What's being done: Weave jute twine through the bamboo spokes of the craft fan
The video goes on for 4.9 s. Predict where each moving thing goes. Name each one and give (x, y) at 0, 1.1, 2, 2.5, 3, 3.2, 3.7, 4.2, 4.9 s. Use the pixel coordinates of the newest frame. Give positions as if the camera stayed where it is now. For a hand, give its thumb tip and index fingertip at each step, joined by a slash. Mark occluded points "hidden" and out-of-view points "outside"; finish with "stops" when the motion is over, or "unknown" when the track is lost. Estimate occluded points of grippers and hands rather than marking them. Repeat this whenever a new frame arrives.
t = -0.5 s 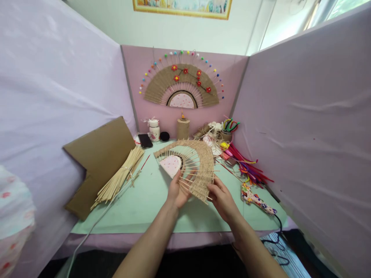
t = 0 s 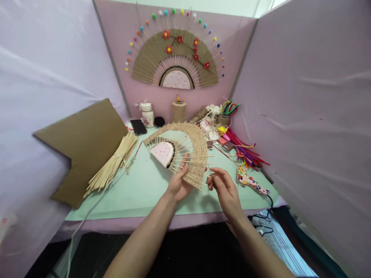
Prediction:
woven jute and bamboo craft fan: (181, 150) (178, 152) (178, 153) (179, 154) (182, 156) stops
strand of jute twine: (210, 168) (214, 174) (209, 181) (212, 174) (214, 171) (214, 170) (216, 172) (216, 173) (220, 173)
left hand: (189, 165)/(188, 154) (194, 172)/(192, 157) (191, 168)/(191, 156) (194, 169)/(192, 158) (195, 170)/(192, 160) (195, 170)/(192, 161) (198, 174)/(194, 162) (201, 182)/(199, 165) (201, 183)/(201, 170)
right hand: (215, 176)/(210, 169) (216, 186)/(211, 185) (203, 200)/(206, 193) (210, 192)/(206, 185) (208, 185)/(202, 185) (211, 182)/(209, 181) (213, 186)/(215, 185) (212, 188)/(213, 187) (218, 191)/(215, 192)

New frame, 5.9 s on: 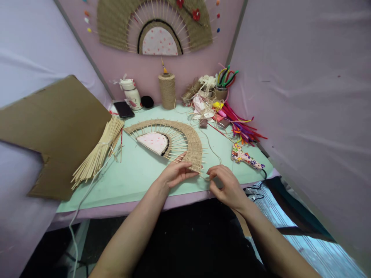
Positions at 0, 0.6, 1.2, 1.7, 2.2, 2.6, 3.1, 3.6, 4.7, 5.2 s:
floral patterned hot glue gun: (245, 158) (245, 158) (241, 154) (246, 156) (236, 168) (230, 175) (227, 178) (223, 176) stops
right hand: (213, 181)/(211, 181) (225, 174)/(222, 169) (242, 160)/(244, 151) (246, 161)/(243, 154) (234, 176)/(232, 181) (230, 182)/(227, 194) (227, 186)/(234, 206) (223, 184)/(236, 205) (221, 185)/(239, 203) (221, 185)/(240, 204)

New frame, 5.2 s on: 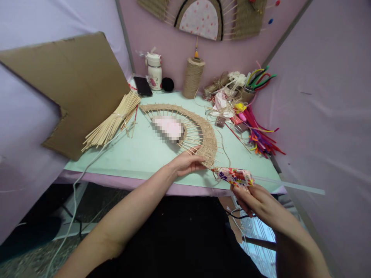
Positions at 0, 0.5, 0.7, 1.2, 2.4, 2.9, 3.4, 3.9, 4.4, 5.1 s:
floral patterned hot glue gun: (236, 178) (236, 178) (236, 178) (265, 169) (262, 171) stops
strand of jute twine: (227, 155) (227, 155) (227, 155) (227, 155) (220, 159) (223, 154) (223, 153) (221, 153) (221, 154) (224, 156)
left hand: (207, 160)/(208, 148) (206, 160)/(208, 148) (206, 160)/(207, 148) (206, 160)/(207, 148) (207, 159)/(208, 146) (207, 160)/(209, 148) (210, 164)/(208, 153) (217, 172)/(212, 157) (213, 173)/(205, 158) (205, 169)/(208, 162)
right hand: (232, 186)/(247, 209) (232, 186)/(247, 209) (232, 186)/(248, 210) (258, 176)/(261, 195) (211, 182)/(205, 171) (219, 167)/(215, 166) (219, 167)/(221, 168) (216, 168)/(221, 165) (215, 171)/(219, 166) (216, 174)/(213, 173)

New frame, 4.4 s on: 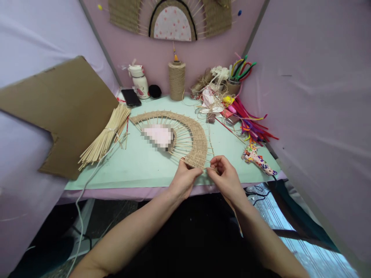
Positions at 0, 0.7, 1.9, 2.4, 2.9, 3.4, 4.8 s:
strand of jute twine: (212, 151) (215, 152) (216, 153) (219, 155) (220, 153) (222, 152) (220, 147)
left hand: (205, 171)/(196, 157) (195, 168)/(198, 161) (197, 177)/(203, 176) (199, 178)/(201, 174) (198, 179)/(200, 175) (195, 179)/(201, 180) (196, 179)/(202, 176)
right hand: (208, 168)/(211, 163) (208, 171)/(205, 171) (209, 170)/(206, 172) (215, 176)/(213, 179) (212, 170)/(211, 173) (209, 170)/(210, 173) (212, 164)/(215, 167)

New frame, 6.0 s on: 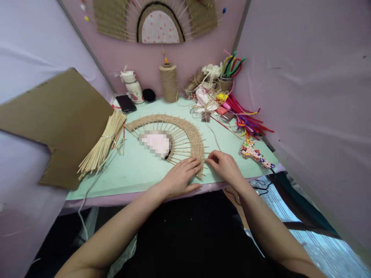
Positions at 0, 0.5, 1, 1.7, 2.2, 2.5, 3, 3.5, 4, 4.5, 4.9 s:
woven jute and bamboo craft fan: (173, 139) (174, 139) (174, 140) (175, 141) (174, 141) (173, 141) (171, 142) (170, 143) (170, 148) stops
left hand: (201, 186)/(204, 167) (194, 161)/(198, 150) (182, 154)/(190, 148) (185, 154)/(190, 145) (182, 155)/(188, 145) (181, 155)/(188, 145) (179, 156)/(186, 145) (178, 158)/(185, 146) (180, 165)/(186, 158) (190, 186)/(200, 186) (188, 183)/(200, 182)
right hand: (208, 159)/(209, 162) (206, 159)/(209, 161) (208, 158)/(209, 161) (210, 157)/(217, 155) (211, 159)/(213, 160) (210, 159)/(212, 160) (213, 162)/(210, 158) (210, 161)/(206, 160) (202, 164)/(203, 164) (202, 167)/(204, 170) (204, 166)/(204, 168)

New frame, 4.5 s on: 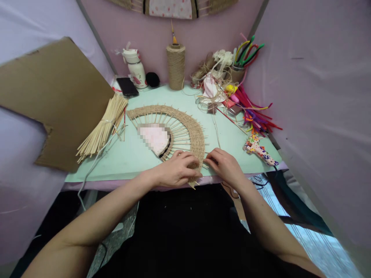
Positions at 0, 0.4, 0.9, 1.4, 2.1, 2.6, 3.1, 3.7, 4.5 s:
woven jute and bamboo craft fan: (174, 137) (174, 137) (174, 137) (175, 137) (175, 137) (174, 141) (174, 144) (176, 145) (177, 148)
strand of jute twine: (218, 141) (218, 139) (219, 137) (220, 136) (221, 133) (217, 134) (216, 129) (216, 128) (215, 120)
left hand: (192, 176)/(202, 178) (190, 174)/(202, 174) (191, 153)/(194, 153) (185, 150)/(187, 152) (185, 146)/(189, 144) (184, 153)/(186, 150) (184, 157)/(185, 154) (185, 156)/(184, 155) (184, 161)/(184, 160)
right hand: (205, 159)/(207, 162) (207, 158)/(207, 160) (206, 156)/(207, 157) (207, 154)/(211, 157) (211, 150)/(217, 148) (213, 152)/(208, 150) (210, 147)/(211, 148) (212, 144)/(216, 140) (213, 135)/(210, 132)

